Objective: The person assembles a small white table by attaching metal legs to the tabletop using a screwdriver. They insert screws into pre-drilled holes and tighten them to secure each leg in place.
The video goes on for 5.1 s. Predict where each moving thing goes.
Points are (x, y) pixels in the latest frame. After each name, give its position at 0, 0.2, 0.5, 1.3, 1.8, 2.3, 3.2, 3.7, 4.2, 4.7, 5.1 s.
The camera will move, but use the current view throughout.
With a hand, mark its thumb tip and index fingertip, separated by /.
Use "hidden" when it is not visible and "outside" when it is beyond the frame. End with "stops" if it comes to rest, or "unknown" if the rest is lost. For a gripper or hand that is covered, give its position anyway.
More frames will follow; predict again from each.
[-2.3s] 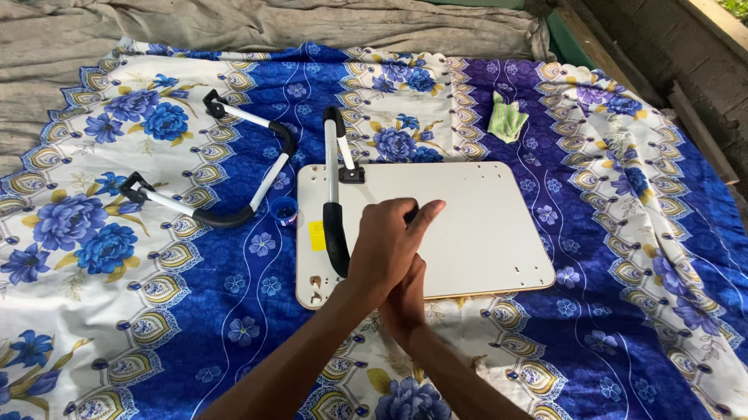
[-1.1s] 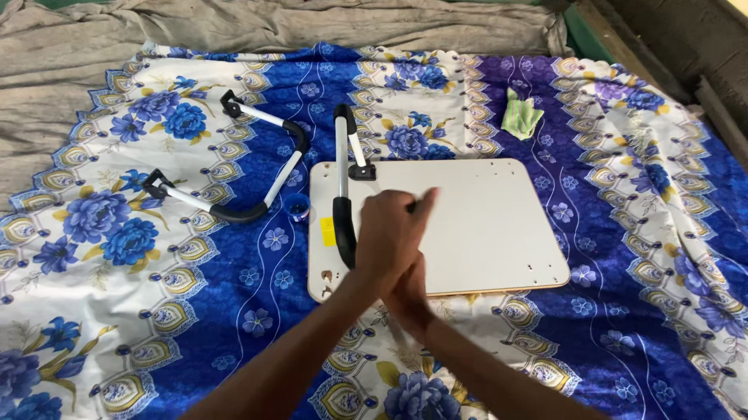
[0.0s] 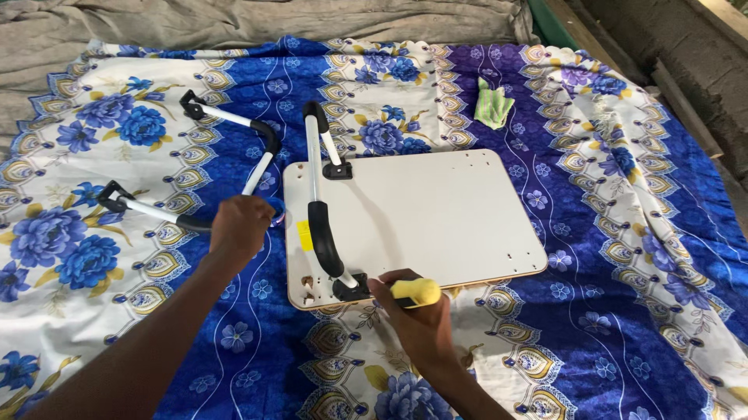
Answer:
yellow and black screwdriver: (409, 293) (431, 290) (433, 284) (434, 275) (441, 270) (444, 265) stops
left hand: (270, 216)/(273, 211) (283, 210)/(281, 206) (278, 215)/(274, 215) (283, 220)/(270, 216) (280, 223)/(269, 216) (274, 222)/(270, 217) (277, 228)/(271, 217) (279, 226)/(274, 219) (283, 232)/(269, 224) (280, 230)/(271, 226) (280, 227)/(272, 226)
right hand: (374, 286)/(375, 283) (394, 277)/(394, 281) (399, 271)/(400, 274) (399, 265)/(402, 269) (407, 259)/(407, 265) (413, 254)/(414, 264) (417, 251)/(422, 262) (418, 249)/(423, 265) (417, 251)/(422, 266) stops

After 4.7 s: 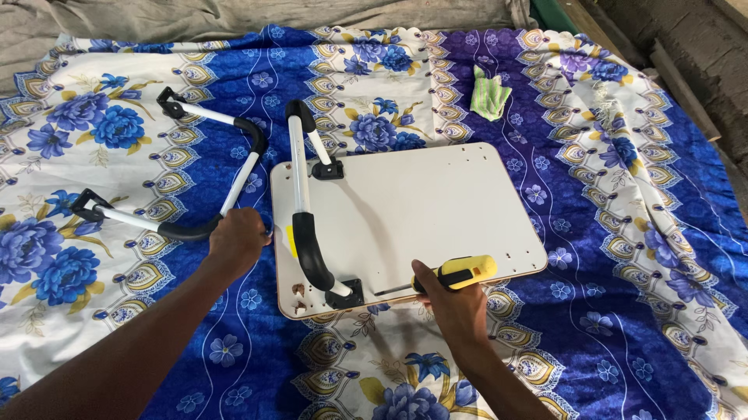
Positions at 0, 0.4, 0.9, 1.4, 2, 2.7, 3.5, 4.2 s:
yellow and black screwdriver: (450, 275) (449, 274) (451, 275) (447, 271) (447, 269) (442, 269) (437, 268) (424, 267)
left hand: (271, 239)/(261, 235) (270, 236)/(262, 236) (297, 232)/(293, 226) (356, 272)/(352, 266) (363, 277)/(360, 272) (361, 278)/(362, 272) (359, 279)/(361, 274) (359, 265)/(358, 270)
right hand: (415, 267)/(424, 281) (415, 266)/(422, 283) (414, 267)/(422, 286) (414, 264)/(421, 282) (413, 263)/(419, 275) (406, 262)/(412, 275) (399, 259)/(404, 270) (386, 261)/(389, 267)

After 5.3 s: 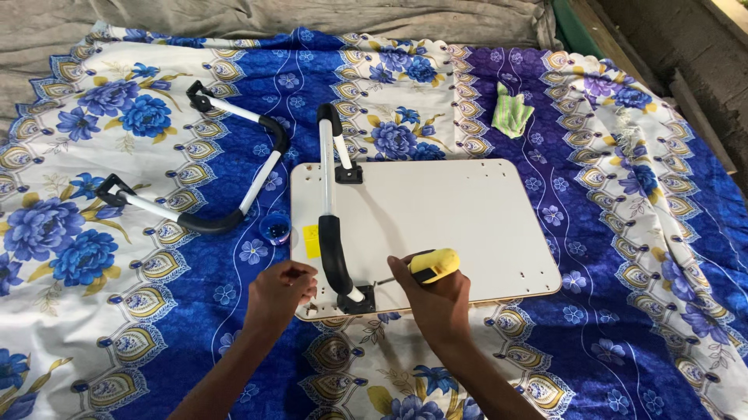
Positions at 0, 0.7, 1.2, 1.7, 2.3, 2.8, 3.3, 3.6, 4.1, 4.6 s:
yellow and black screwdriver: (424, 267) (465, 271) (495, 286) (496, 280) (498, 282) (495, 286) (486, 288) (488, 290) (501, 271) (527, 241)
small dark screw: (374, 285) (376, 300) (389, 317) (383, 313) (383, 313) (385, 319) (381, 314) (378, 317) (387, 310) (400, 300)
left hand: (308, 278)/(312, 273) (369, 341)/(357, 319) (389, 319)/(389, 315) (381, 321)/(380, 319) (383, 316)/(382, 313) (387, 327)/(384, 325) (377, 321)/(381, 318) (367, 316)/(372, 311) (385, 320)/(381, 315) (405, 304)/(401, 299)
right hand: (392, 265)/(398, 269) (432, 263)/(438, 272) (464, 274)/(463, 286) (467, 271)/(465, 280) (469, 272)/(467, 283) (467, 278)/(463, 288) (457, 276)/(457, 288) (460, 279)/(459, 290) (472, 254)/(468, 270) (499, 224)/(492, 241)

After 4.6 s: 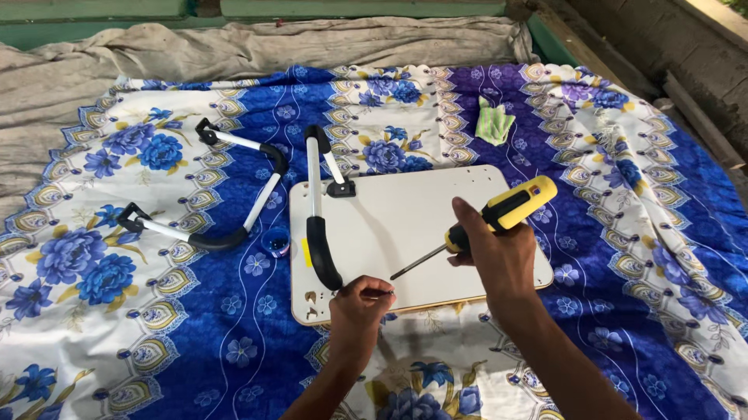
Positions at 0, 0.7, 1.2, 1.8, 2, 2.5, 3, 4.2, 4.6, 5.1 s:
yellow and black screwdriver: (489, 222) (478, 237) (478, 234) (477, 239) (476, 238) (474, 235) (468, 244) (393, 234) stops
small dark screw: (387, 292) (388, 297) (388, 296) (385, 300) (386, 300) (388, 300) (383, 299) (349, 285) stops
left hand: (392, 294)/(389, 290) (391, 297)/(386, 295) (391, 299)/(386, 297) (390, 300)/(385, 298) (391, 300)/(386, 299) (393, 300)/(387, 299) (388, 301)/(381, 299) (329, 337)/(325, 332) (324, 334)/(322, 330) (320, 333)/(319, 333)
right hand: (460, 207)/(460, 226) (451, 223)/(453, 243) (450, 223)/(454, 245) (449, 226)/(454, 247) (449, 225)/(453, 246) (448, 222)/(453, 245) (435, 229)/(444, 258) (368, 234)/(375, 249) (363, 238)/(374, 254) (364, 238)/(374, 257)

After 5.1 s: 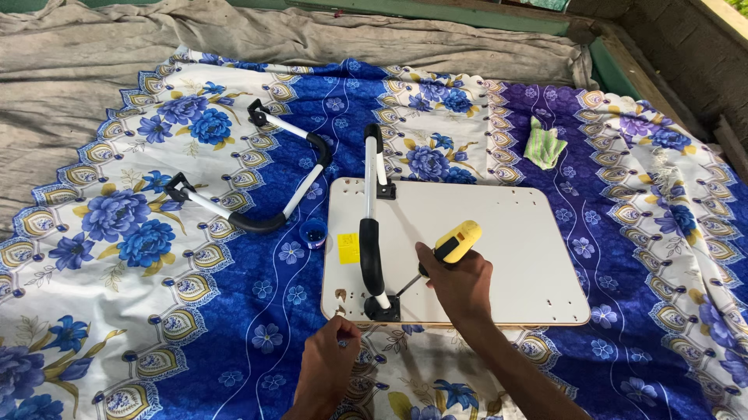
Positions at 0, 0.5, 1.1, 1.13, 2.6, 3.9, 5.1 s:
yellow and black screwdriver: (444, 253) (444, 253) (437, 254) (437, 254) (435, 241) (441, 236) (442, 234)
left hand: (356, 336)/(354, 336) (355, 339)/(354, 338) (336, 280)/(329, 274) (339, 273)/(332, 265) (450, 251)/(443, 223) (456, 244)/(456, 216) (461, 247)/(467, 213)
right hand: (419, 249)/(425, 269) (418, 250)/(423, 269) (412, 254)/(417, 271) (411, 254)/(416, 271) (415, 267)/(428, 243) (420, 257)/(440, 230) (429, 253)/(437, 227)

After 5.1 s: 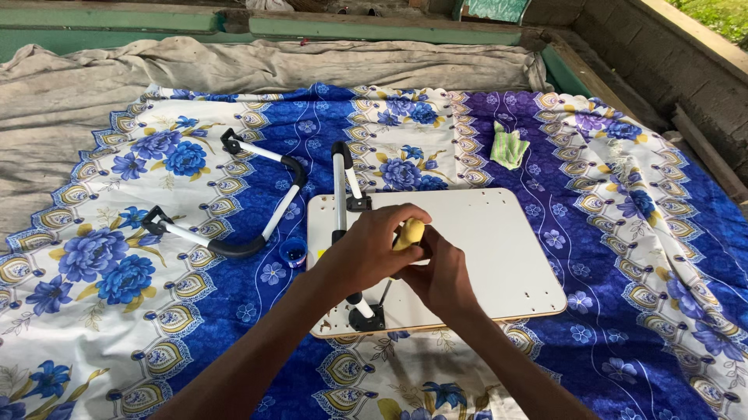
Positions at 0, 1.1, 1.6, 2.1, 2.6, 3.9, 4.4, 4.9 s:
left hand: (421, 251)/(424, 220) (417, 252)/(405, 222) (422, 246)/(404, 223) (423, 252)/(408, 221) (420, 245)/(418, 216) (367, 275)/(351, 268) (373, 276)/(357, 268) (378, 358)/(356, 299)

